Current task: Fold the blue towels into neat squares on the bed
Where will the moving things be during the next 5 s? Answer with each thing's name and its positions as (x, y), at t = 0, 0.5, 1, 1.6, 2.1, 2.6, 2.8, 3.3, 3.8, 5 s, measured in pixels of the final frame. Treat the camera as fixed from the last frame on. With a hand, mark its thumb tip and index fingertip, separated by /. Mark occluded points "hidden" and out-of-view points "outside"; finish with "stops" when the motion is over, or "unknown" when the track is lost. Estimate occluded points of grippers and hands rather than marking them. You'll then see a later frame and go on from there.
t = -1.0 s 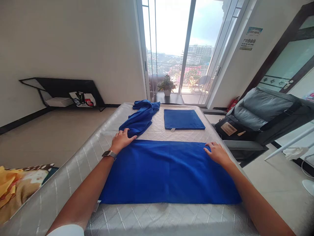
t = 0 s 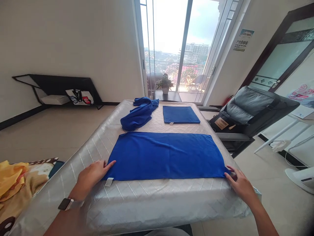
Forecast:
left hand: (115, 160)/(106, 169) (104, 165)/(101, 168) (102, 165)/(98, 166) (162, 141)/(162, 135) (130, 139)/(129, 132) (129, 138)/(127, 132) unknown
right hand: (226, 173)/(225, 167) (228, 167)/(227, 165) (216, 161)/(216, 160) (164, 142)/(165, 136) (171, 139)/(173, 133) (184, 140)/(185, 134) (203, 139)/(205, 135) (167, 140)/(169, 135) (163, 140)/(165, 134) (202, 138)/(205, 134)

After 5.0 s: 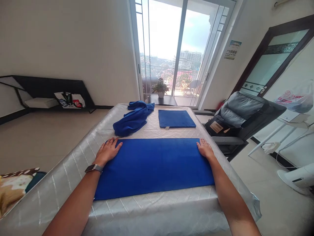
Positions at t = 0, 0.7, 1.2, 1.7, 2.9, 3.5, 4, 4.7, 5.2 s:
left hand: (120, 144)/(116, 138) (115, 143)/(111, 138) (115, 143)/(112, 138) (120, 142)/(121, 139) (116, 144)/(113, 139) (154, 151)/(152, 144) (129, 163)/(126, 153) (155, 177)/(156, 161) (106, 182)/(106, 167)

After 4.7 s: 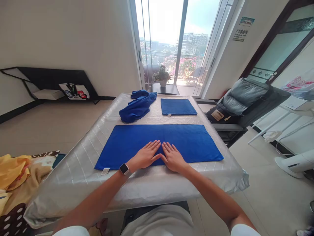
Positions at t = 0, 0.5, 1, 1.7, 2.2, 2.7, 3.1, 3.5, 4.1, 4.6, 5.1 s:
left hand: (159, 155)/(160, 143) (118, 159)/(117, 147) (135, 147)/(135, 139) (164, 130)/(163, 125) (137, 128)/(135, 123) (126, 128)/(121, 124) (123, 127)/(118, 124) (124, 124)/(118, 121) (220, 167)/(213, 161) (224, 159)/(226, 161) (221, 162)/(222, 164)
right hand: (163, 154)/(163, 144) (204, 151)/(207, 144) (193, 143)/(194, 137) (162, 132)/(162, 126) (190, 129)/(191, 124) (198, 129)/(200, 125) (200, 128)/(201, 125) (201, 126)/(201, 124) (202, 125)/(202, 125) stops

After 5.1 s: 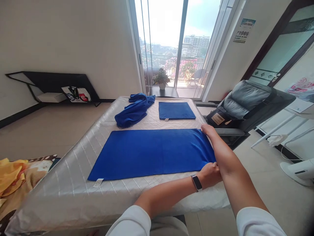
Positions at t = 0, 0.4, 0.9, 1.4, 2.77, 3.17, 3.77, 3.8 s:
blue towel with white tag: (158, 151) (149, 153) (137, 154) (137, 156) (133, 138) (150, 132) (174, 127) (175, 128)
left hand: (219, 172)/(220, 175) (183, 168)/(187, 167) (89, 180)/(90, 174) (91, 178)/(91, 179) (82, 141)/(71, 139) unknown
right hand: (202, 130)/(201, 129) (179, 119)/(177, 119) (117, 123)/(115, 122) (113, 133)/(113, 133) (173, 104)/(171, 101) (191, 97)/(189, 94) (211, 94)/(211, 92) (209, 94)/(210, 91)

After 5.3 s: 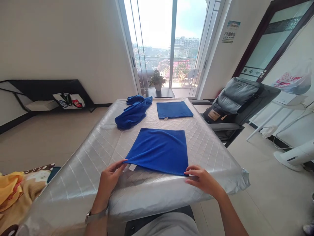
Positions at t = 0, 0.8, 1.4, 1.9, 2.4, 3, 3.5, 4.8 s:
blue towel with white tag: (160, 149) (156, 154) (157, 172) (160, 131) (159, 142) stops
left hand: (127, 164)/(127, 161) (116, 171)/(116, 166) (78, 157)/(70, 151) (115, 105)/(114, 104) (137, 154)/(135, 153) (133, 160)/(134, 159) (132, 164)/(135, 162) (143, 151)/(138, 143)
right hand: (185, 180)/(183, 176) (200, 169)/(197, 167) (226, 153)/(230, 147) (203, 105)/(204, 106) (185, 152)/(184, 151) (186, 155)/(185, 157) (173, 146)/(176, 139) (173, 141)/(176, 134)

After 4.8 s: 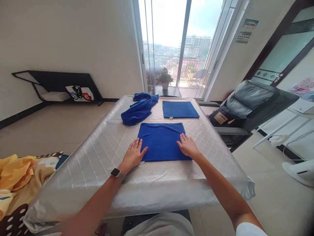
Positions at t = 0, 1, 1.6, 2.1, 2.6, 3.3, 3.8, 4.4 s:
left hand: (146, 149)/(141, 140) (186, 133)/(185, 128) (151, 131)/(146, 126) (151, 131)/(146, 126) (153, 129)/(147, 124) (156, 126)/(152, 123) (151, 127)/(146, 123) unknown
right hand: (177, 141)/(180, 135) (177, 136)/(179, 128) (177, 133)/(181, 128) (175, 128)/(179, 124) stops

